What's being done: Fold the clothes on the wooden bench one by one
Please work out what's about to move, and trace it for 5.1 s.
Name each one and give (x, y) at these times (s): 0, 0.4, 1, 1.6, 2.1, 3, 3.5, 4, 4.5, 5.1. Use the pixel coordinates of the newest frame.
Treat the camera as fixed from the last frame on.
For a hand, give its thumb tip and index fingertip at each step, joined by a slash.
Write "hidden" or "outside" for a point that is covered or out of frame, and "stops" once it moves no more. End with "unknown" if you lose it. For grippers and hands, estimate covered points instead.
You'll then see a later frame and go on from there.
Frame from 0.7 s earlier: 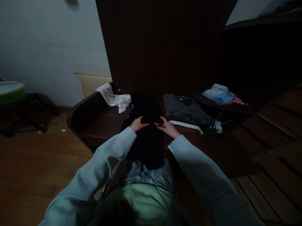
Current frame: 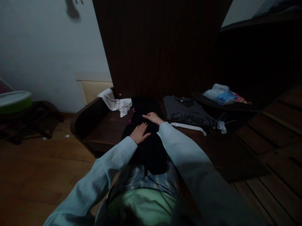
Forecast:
black T-shirt with pink print: (147, 134) (148, 132) (146, 133) (147, 130) (147, 126) (147, 129) stops
left hand: (150, 134)/(148, 126) (146, 132)/(146, 123) (148, 133)/(150, 132) (147, 127)/(149, 124) (143, 119)/(146, 117) (144, 121)/(146, 118) (141, 126)/(144, 119) (138, 156)/(140, 138) (130, 152)/(139, 143) (131, 156)/(137, 142)
right hand: (143, 117)/(145, 120) (144, 115)/(144, 114) (148, 112)/(148, 113) (154, 132)/(154, 124) (159, 123)/(157, 124) (170, 150)/(160, 144) (172, 155)/(165, 150) (151, 136)/(149, 129) stops

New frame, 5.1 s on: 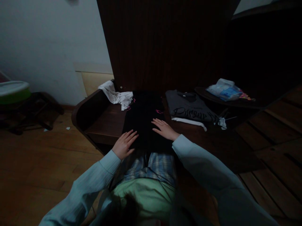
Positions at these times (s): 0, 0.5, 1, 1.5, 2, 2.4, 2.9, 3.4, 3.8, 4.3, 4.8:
left hand: (132, 148)/(139, 135) (128, 147)/(138, 137) (134, 138)/(135, 141) (134, 146)/(140, 134) (120, 145)/(128, 134) (121, 147)/(132, 140) (139, 150)/(146, 137) (141, 151)/(146, 139) (144, 148)/(149, 141) (145, 150)/(150, 146) (150, 143)/(151, 135)
right hand: (153, 130)/(151, 123) (151, 131)/(151, 122) (144, 120)/(145, 121) (139, 123)/(140, 116) (141, 124)/(140, 119) (141, 124)/(140, 120) (145, 119)/(147, 116) (147, 113)/(148, 113) (144, 114)/(147, 115) (149, 112)/(150, 114) (145, 133)/(148, 121)

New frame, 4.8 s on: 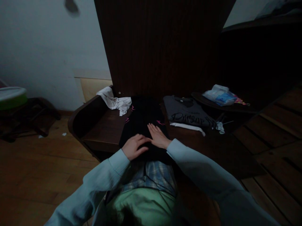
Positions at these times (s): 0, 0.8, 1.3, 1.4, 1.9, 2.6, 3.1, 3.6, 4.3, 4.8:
black T-shirt with pink print: (146, 128) (147, 134) (146, 134) (146, 134) (146, 134) (146, 134) (146, 135) (148, 135) stops
left hand: (149, 149)/(150, 141) (151, 150)/(152, 139) (151, 149)/(152, 139) (150, 149)/(152, 140) (133, 122)/(129, 118) (134, 120)/(135, 112) (134, 124)/(134, 117) (131, 118)/(133, 112) (151, 126)/(149, 119) (152, 126)/(149, 119)
right hand: (144, 139)/(146, 126) (149, 145)/(150, 135) (143, 118)/(142, 114) (144, 117)/(143, 113) (144, 118)/(142, 111) (144, 116)/(143, 111) (144, 124)/(144, 117) (150, 120)/(152, 115) (153, 119)/(151, 115) (153, 125)/(153, 119)

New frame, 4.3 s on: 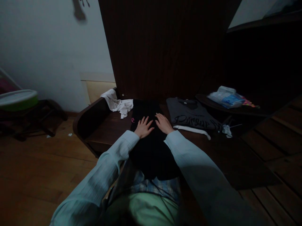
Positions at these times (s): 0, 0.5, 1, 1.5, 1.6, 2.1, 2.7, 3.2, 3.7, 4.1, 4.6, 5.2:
black T-shirt with pink print: (151, 138) (151, 138) (151, 137) (152, 137) (151, 137) (151, 137) (150, 136) (150, 135) (151, 129) stops
left hand: (153, 128)/(152, 120) (154, 128)/(152, 121) (153, 127)/(152, 121) (152, 125)/(152, 119) (152, 124)/(152, 119) (147, 133)/(146, 124) (147, 126)/(145, 119) (145, 123)/(144, 117) (144, 127)/(145, 120) (142, 131)/(144, 125) (139, 137)/(140, 134) (124, 154)/(134, 143)
right hand: (155, 121)/(153, 117) (155, 126)/(155, 121) (158, 133)/(157, 124) (156, 133)/(155, 129) (153, 131)/(151, 128) (146, 133)/(146, 125) (147, 122)/(147, 114) (144, 137)/(143, 129) (147, 124)/(146, 118) (157, 136)/(154, 129) (171, 142)/(165, 134) (182, 161)/(170, 148)

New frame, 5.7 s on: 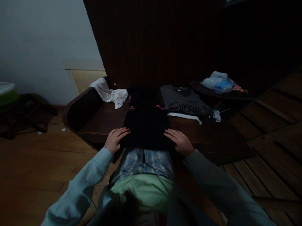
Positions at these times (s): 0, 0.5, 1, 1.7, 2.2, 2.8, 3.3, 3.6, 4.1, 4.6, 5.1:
black T-shirt with pink print: (146, 120) (145, 127) (143, 116) stops
left hand: (123, 140)/(130, 132) (116, 154)/(124, 151) (127, 113)/(126, 112) (127, 112)/(126, 109) (124, 111)/(124, 111) (121, 127)/(121, 119) (121, 132)/(123, 123) (122, 130)/(122, 125) (122, 130)/(122, 127) (121, 130)/(122, 127) (125, 123)/(124, 124)
right hand: (173, 141)/(164, 134) (182, 151)/(170, 149) (164, 112)/(162, 113) (164, 113)/(164, 116) (163, 115)/(164, 117) (171, 131)/(171, 126) (170, 132)/(170, 126) (170, 132)/(170, 126) (168, 131)/(168, 128) (170, 134)/(168, 128) (166, 127)/(166, 128)

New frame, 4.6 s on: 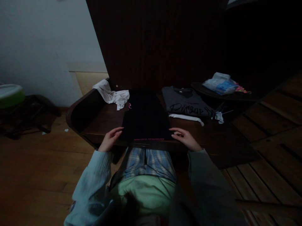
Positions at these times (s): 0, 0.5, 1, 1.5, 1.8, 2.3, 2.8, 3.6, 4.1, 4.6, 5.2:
black T-shirt with pink print: (146, 117) (146, 118) (145, 119) (145, 123) (145, 124) (145, 126) (145, 125) (147, 129) (143, 119) (143, 120) (142, 121)
left hand: (123, 131)/(124, 129) (126, 124)/(125, 125) (142, 118)/(141, 112) (144, 113)/(142, 109) (147, 116)/(146, 110) (134, 106)/(135, 104) unknown
right hand: (172, 135)/(169, 130) (167, 128)/(168, 129) (149, 116)/(153, 110) (148, 115)/(151, 113) (144, 113)/(146, 110) (141, 112)/(144, 108) (142, 114)/(142, 110) unknown

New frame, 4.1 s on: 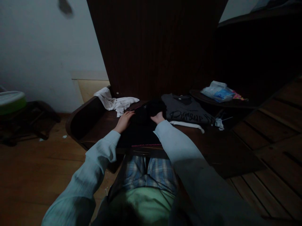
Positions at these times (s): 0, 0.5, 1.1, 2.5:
left hand: (129, 121)/(136, 115) (130, 119)/(134, 115) (124, 117)/(130, 119) (126, 117)/(124, 121)
right hand: (152, 104)/(145, 106) (156, 110)/(154, 112) (157, 121)/(155, 123) (156, 127)/(157, 125)

